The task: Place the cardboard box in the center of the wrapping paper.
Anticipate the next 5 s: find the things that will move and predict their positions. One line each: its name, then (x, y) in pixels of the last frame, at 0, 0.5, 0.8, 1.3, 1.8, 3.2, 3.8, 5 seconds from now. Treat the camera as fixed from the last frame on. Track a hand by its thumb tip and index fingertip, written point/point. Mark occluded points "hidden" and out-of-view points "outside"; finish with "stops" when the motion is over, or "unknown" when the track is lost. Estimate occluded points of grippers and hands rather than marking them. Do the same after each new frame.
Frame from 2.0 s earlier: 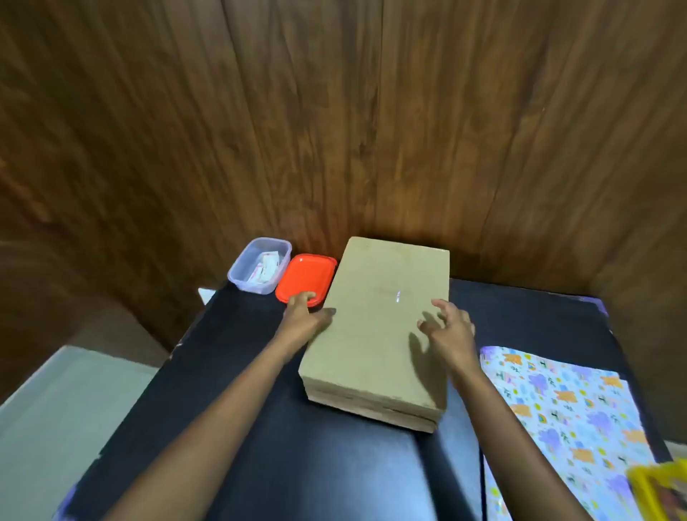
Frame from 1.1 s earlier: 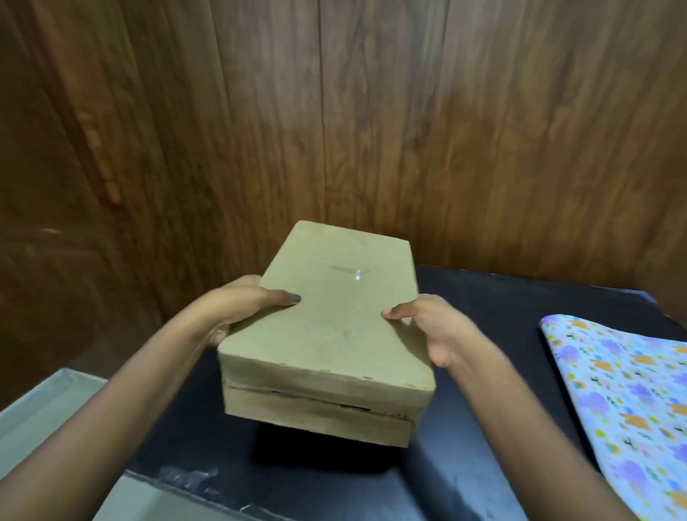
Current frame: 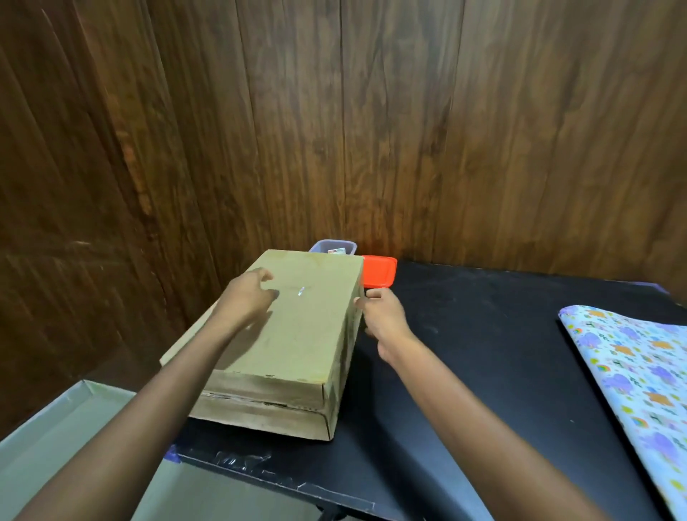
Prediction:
patterned wrapping paper: (639, 387) (639, 387) (682, 432) outside (562, 373) (522, 334) (498, 314) (562, 449)
left hand: (274, 288)/(272, 275) (542, 312)/(547, 309) (632, 391)/(603, 355) (628, 385)/(623, 340) (521, 334)/(517, 301) (402, 256)/(417, 243) (364, 281)/(362, 276) (400, 384)/(427, 398)
right hand: (352, 298)/(354, 297) (612, 321)/(595, 311) outside outside outside (549, 294)/(554, 264) (536, 214)/(556, 210) outside

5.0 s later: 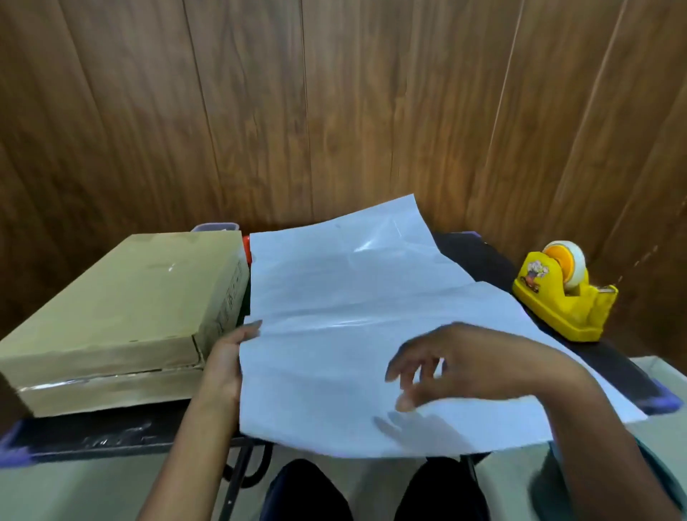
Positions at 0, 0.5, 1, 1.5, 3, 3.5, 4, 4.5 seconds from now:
brown cardboard box: (134, 317) (134, 317) (134, 317) (134, 317) (369, 295) (354, 296) (353, 302) (354, 294)
patterned wrapping paper: (376, 328) (381, 359) (377, 354) (371, 408) stops
left hand: (270, 324)/(286, 323) (294, 347)/(255, 318) (338, 351)/(308, 329) (209, 259)/(220, 260) (332, 276)/(296, 274) (307, 273)/(317, 275) (304, 261)/(282, 249) (334, 282)/(275, 274)
right hand: (390, 404)/(384, 387) (411, 327)/(415, 316) (397, 338)/(403, 320) (281, 288)/(271, 290) (413, 267)/(407, 273) (421, 256)/(404, 281) (434, 262)/(438, 293) (435, 233)/(442, 235)

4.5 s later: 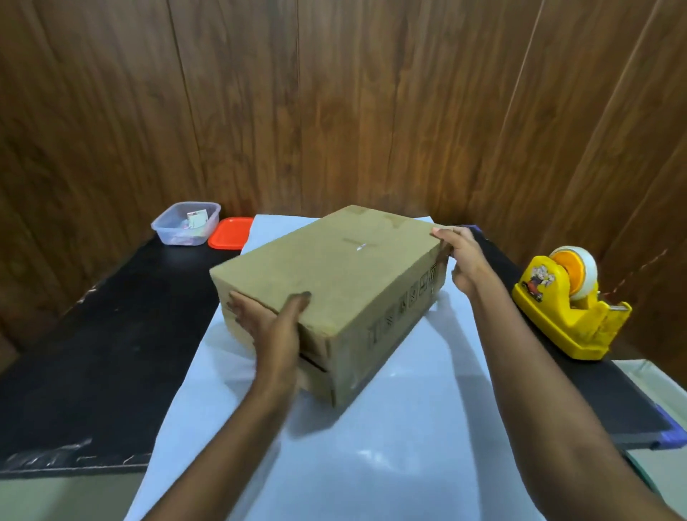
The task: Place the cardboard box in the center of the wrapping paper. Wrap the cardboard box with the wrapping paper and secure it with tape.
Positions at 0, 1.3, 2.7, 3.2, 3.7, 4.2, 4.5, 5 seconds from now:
brown cardboard box: (338, 292) (365, 319) (362, 314) (358, 318) stops
patterned wrapping paper: (349, 424) (349, 424) (349, 424) (349, 424) (327, 235) (315, 221) (324, 190) (335, 183)
left hand: (310, 288)/(245, 271) (259, 301)/(272, 273) (244, 292)/(249, 257) (274, 217)/(285, 215) (260, 249)/(247, 251) (264, 220)/(262, 221) (248, 203)/(244, 201) (195, 192)/(176, 175)
right hand: (432, 230)/(439, 233) (479, 310)/(482, 303) (475, 308)/(480, 289) (384, 232)/(371, 233) (350, 232)/(348, 248) (349, 234)/(350, 246) (361, 183)/(373, 148) (388, 141)/(396, 142)

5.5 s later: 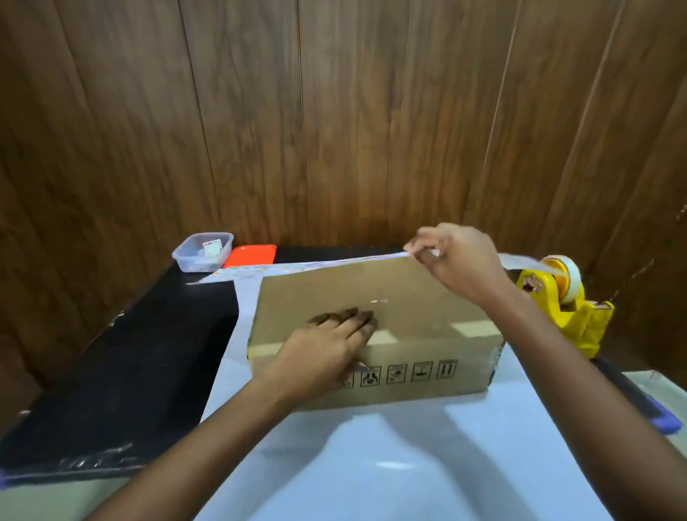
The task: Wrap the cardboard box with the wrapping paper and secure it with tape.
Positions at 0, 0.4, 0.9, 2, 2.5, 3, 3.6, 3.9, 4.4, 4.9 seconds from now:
brown cardboard box: (378, 333) (378, 354) (378, 357) (365, 323) stops
patterned wrapping paper: (381, 430) (374, 289) (367, 290) (344, 273) (343, 270) (342, 269) (343, 271) (340, 272) (355, 273) (338, 284)
left hand: (367, 369)/(369, 330) (354, 358)/(356, 321) (359, 375)/(361, 325) (352, 349)/(347, 299) (348, 361)/(355, 295) (341, 363)/(353, 293) (338, 366)/(346, 296) (339, 364)/(343, 296) (354, 267)/(348, 254) (324, 250)/(299, 240)
right hand: (412, 246)/(411, 251) (413, 320)/(403, 324) (422, 316)/(416, 317) (445, 307)/(431, 291) (384, 466)/(357, 407) (404, 434)/(385, 445) (374, 383)/(366, 382) (389, 272)/(383, 273) (378, 282)/(372, 270) (347, 262)/(343, 253)

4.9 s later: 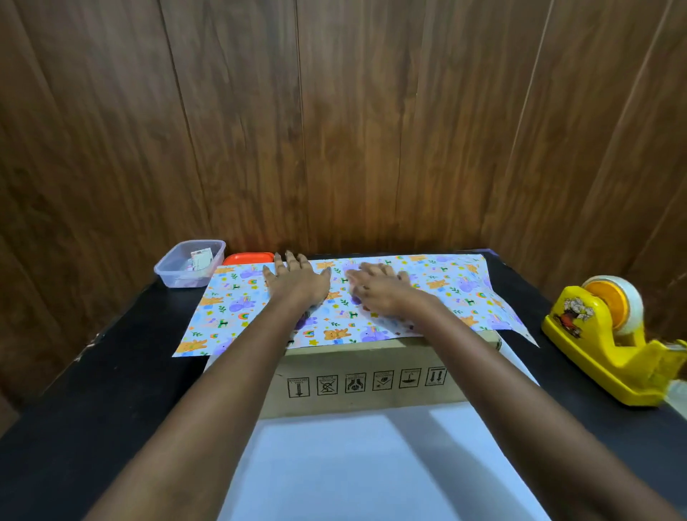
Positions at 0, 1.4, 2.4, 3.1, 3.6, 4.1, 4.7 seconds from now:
yellow tape dispenser: (610, 344) (610, 344) (597, 334) (572, 331) (578, 335) stops
left hand: (327, 267)/(298, 254) (401, 352)/(387, 303) (389, 355)/(383, 325) (398, 362)/(380, 328) (399, 362)/(380, 328) (396, 361)/(379, 326) (357, 405)/(349, 364)
right hand: (355, 284)/(349, 270) (435, 310)/(430, 289) (619, 321)/(646, 309) (570, 345)/(611, 347) (592, 319)/(614, 320) (612, 338)/(612, 346) (611, 339)/(607, 349)

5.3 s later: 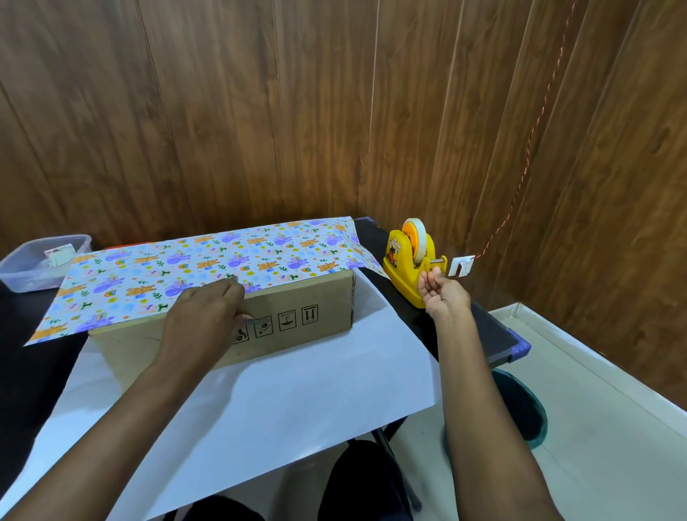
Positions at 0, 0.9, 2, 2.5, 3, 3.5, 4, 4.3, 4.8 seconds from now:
patterned wrapping paper: (209, 269) (224, 259) (224, 260) (223, 257) (229, 267) (229, 267) (229, 267) (229, 267) (216, 271)
clear tape piece: (434, 271) (238, 293) (248, 292) hidden hidden hidden hidden hidden hidden
clear tape piece: hidden hidden hidden hidden hidden hidden (435, 264) (440, 277) (352, 264)
left hand: (238, 333)/(229, 308) (232, 311)/(224, 287) (232, 310)/(236, 274) (278, 281)/(253, 281) (404, 257)/(395, 247) (414, 257)/(412, 246) (408, 254)/(411, 238) (365, 247)/(367, 231) (307, 265)/(299, 248)
right hand: (430, 274)/(427, 274) (245, 288)/(240, 294) (265, 308)/(260, 288) (345, 259)/(346, 260) (432, 249)/(439, 268) (438, 256)/(435, 258) (436, 260)/(430, 273) (439, 275)/(434, 283) (348, 261)/(350, 268)

